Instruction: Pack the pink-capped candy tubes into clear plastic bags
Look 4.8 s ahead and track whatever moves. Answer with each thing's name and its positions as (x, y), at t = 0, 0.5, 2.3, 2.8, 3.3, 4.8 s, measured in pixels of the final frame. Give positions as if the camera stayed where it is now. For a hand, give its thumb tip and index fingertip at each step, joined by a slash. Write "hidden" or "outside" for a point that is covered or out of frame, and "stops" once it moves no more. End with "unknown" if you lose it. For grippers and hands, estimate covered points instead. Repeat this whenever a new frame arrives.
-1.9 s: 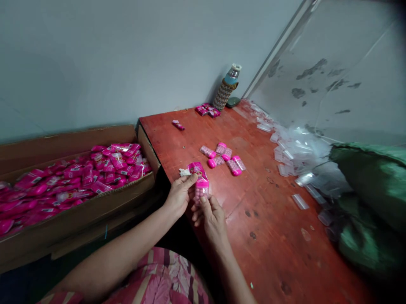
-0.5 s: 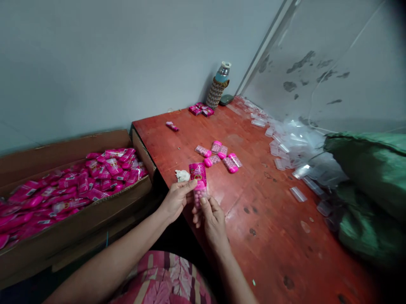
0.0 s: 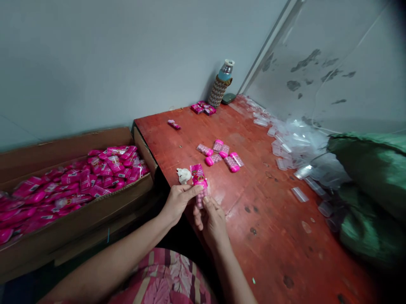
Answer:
left hand: (201, 186)/(201, 199) (201, 193)/(198, 205) (72, 184)/(68, 180) (123, 161)/(123, 148) (60, 185)/(45, 176) (200, 187)/(205, 181)

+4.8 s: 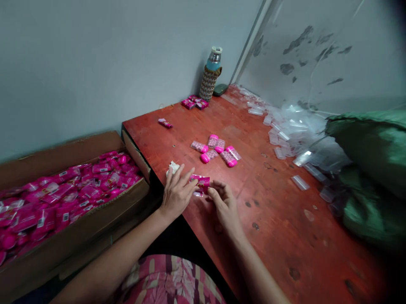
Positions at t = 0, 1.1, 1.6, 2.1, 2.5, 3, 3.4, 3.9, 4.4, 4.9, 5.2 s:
pink-capped candy tube: (208, 156) (208, 163) (208, 197) (202, 197) (202, 196) (202, 195) (201, 196) (215, 203) (217, 199) (205, 195) (205, 196)
pink printed plastic bag: (200, 183) (184, 184) (188, 178) (195, 179) (196, 178) (198, 177) (199, 175) (192, 176) (195, 179) (198, 178) (199, 178)
left hand: (195, 188)/(200, 182) (182, 176)/(181, 178) (185, 176)/(184, 176) (195, 179)/(196, 183) (202, 184)/(199, 184) (204, 184)/(201, 193) (204, 183)/(202, 190) (196, 177)/(197, 181) (196, 178)/(198, 181) (205, 180)/(204, 189) (205, 182)/(204, 190)
right hand: (210, 190)/(212, 185) (210, 167)/(212, 165) (208, 200)/(205, 205) (204, 203)/(200, 207) (202, 201)/(198, 204) (203, 201)/(199, 203) (202, 199)/(198, 202) (216, 207)/(217, 199) (219, 199)/(218, 199) (206, 197)/(206, 194) (206, 200)/(211, 192)

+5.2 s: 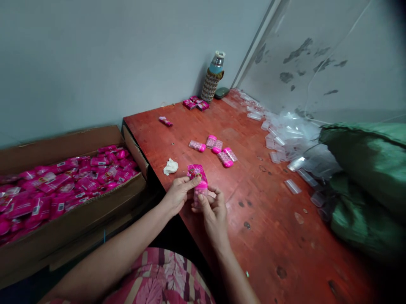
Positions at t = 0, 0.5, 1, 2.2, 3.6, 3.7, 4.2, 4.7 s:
pink-capped candy tube: (224, 159) (224, 159) (224, 159) (224, 159) (224, 159) (224, 159) (224, 159) (205, 172)
pink printed plastic bag: (190, 179) (190, 179) (190, 179) (193, 183) (200, 178) (199, 179) (189, 177) (187, 174)
left hand: (202, 178)/(200, 186) (206, 185)/(207, 191) (205, 190)/(204, 194) (193, 184)/(196, 180) (200, 179)/(201, 180) (200, 178)/(200, 183) (191, 175)/(191, 178) (188, 172)/(188, 174)
right hand: (202, 195)/(207, 188) (206, 193)/(213, 183) (204, 197)/(212, 186) (205, 193)/(204, 196) (205, 176)/(208, 172) (211, 171)/(211, 170) (226, 169)/(219, 165) (209, 172)/(202, 168)

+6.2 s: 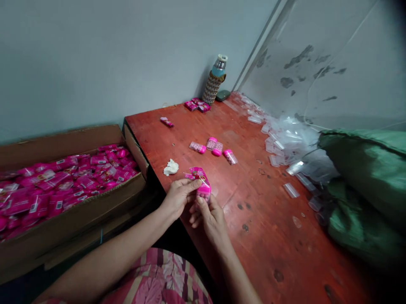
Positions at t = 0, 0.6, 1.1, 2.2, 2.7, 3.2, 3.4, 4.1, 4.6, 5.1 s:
pink-capped candy tube: (197, 148) (197, 148) (197, 148) (197, 148) (197, 148) (197, 148) (197, 148) (195, 146) (202, 159) (196, 175)
pink printed plastic bag: (189, 177) (189, 177) (189, 177) (189, 177) (193, 183) (196, 186) (202, 178) (186, 169) (172, 155) (169, 158)
left hand: (202, 181)/(201, 186) (205, 185)/(204, 194) (207, 189)/(205, 199) (176, 172)/(180, 165) (193, 184)/(198, 181) (193, 187)/(197, 182) (198, 188)/(201, 176) (187, 178)/(186, 183) (176, 168)/(176, 168) (175, 163)/(174, 164)
right hand: (200, 198)/(197, 199) (199, 197)/(196, 201) (204, 197)/(199, 201) (207, 193)/(205, 198) (209, 191)/(207, 196) (208, 185)/(207, 186) (204, 180)/(207, 176) (194, 147)/(195, 141) (205, 160)/(209, 157) (194, 177)/(193, 182)

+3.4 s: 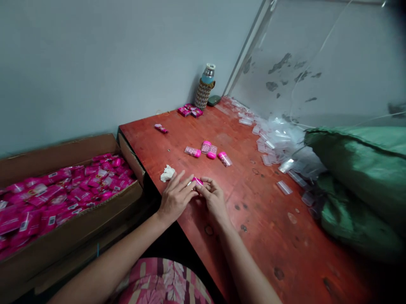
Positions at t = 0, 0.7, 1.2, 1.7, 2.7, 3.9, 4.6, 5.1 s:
pink-capped candy tube: (193, 152) (190, 150) (197, 162) (190, 178) (189, 184) (193, 181) (160, 170) hidden
pink printed plastic bag: (197, 182) (181, 174) (168, 162) (164, 164) (176, 163) (192, 170) (158, 164) hidden
left hand: (195, 192)/(197, 180) (184, 183)/(183, 188) (173, 174)/(172, 174) (171, 169)/(171, 170) (190, 174)/(190, 184) (196, 184)/(196, 189) (161, 178)/(168, 181) (157, 138)/(159, 129)
right hand: (200, 184)/(203, 179) (190, 151)/(190, 146) (200, 164)/(205, 161) (190, 182)/(190, 187) (188, 190)/(189, 193) (191, 192)/(192, 196) (184, 189)/(188, 191) unknown

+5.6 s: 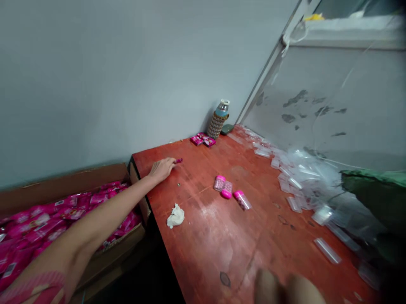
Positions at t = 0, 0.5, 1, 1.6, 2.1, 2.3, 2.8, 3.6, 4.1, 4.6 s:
folded pink printed plastic bag: (177, 161) (209, 227) (218, 246) (221, 258) (220, 273) (215, 263) (208, 237) (201, 209) (192, 192) (204, 233)
left hand: (176, 164)/(178, 163) (209, 227)/(216, 227) (220, 240)/(227, 245) (219, 255)/(223, 259) (221, 255)/(226, 274) (210, 236)/(219, 276) (206, 230)/(207, 233) (190, 202)/(187, 189) (191, 190)/(192, 183) (194, 211)/(198, 204)
right hand: (241, 265)/(229, 244) (223, 224)/(218, 212) (228, 240)/(226, 229) (268, 240)/(265, 240) (232, 264)/(222, 250) (225, 252)/(220, 251) (215, 233)/(212, 236) (202, 210)/(201, 210) (193, 191)/(192, 195) (202, 218)/(203, 223)

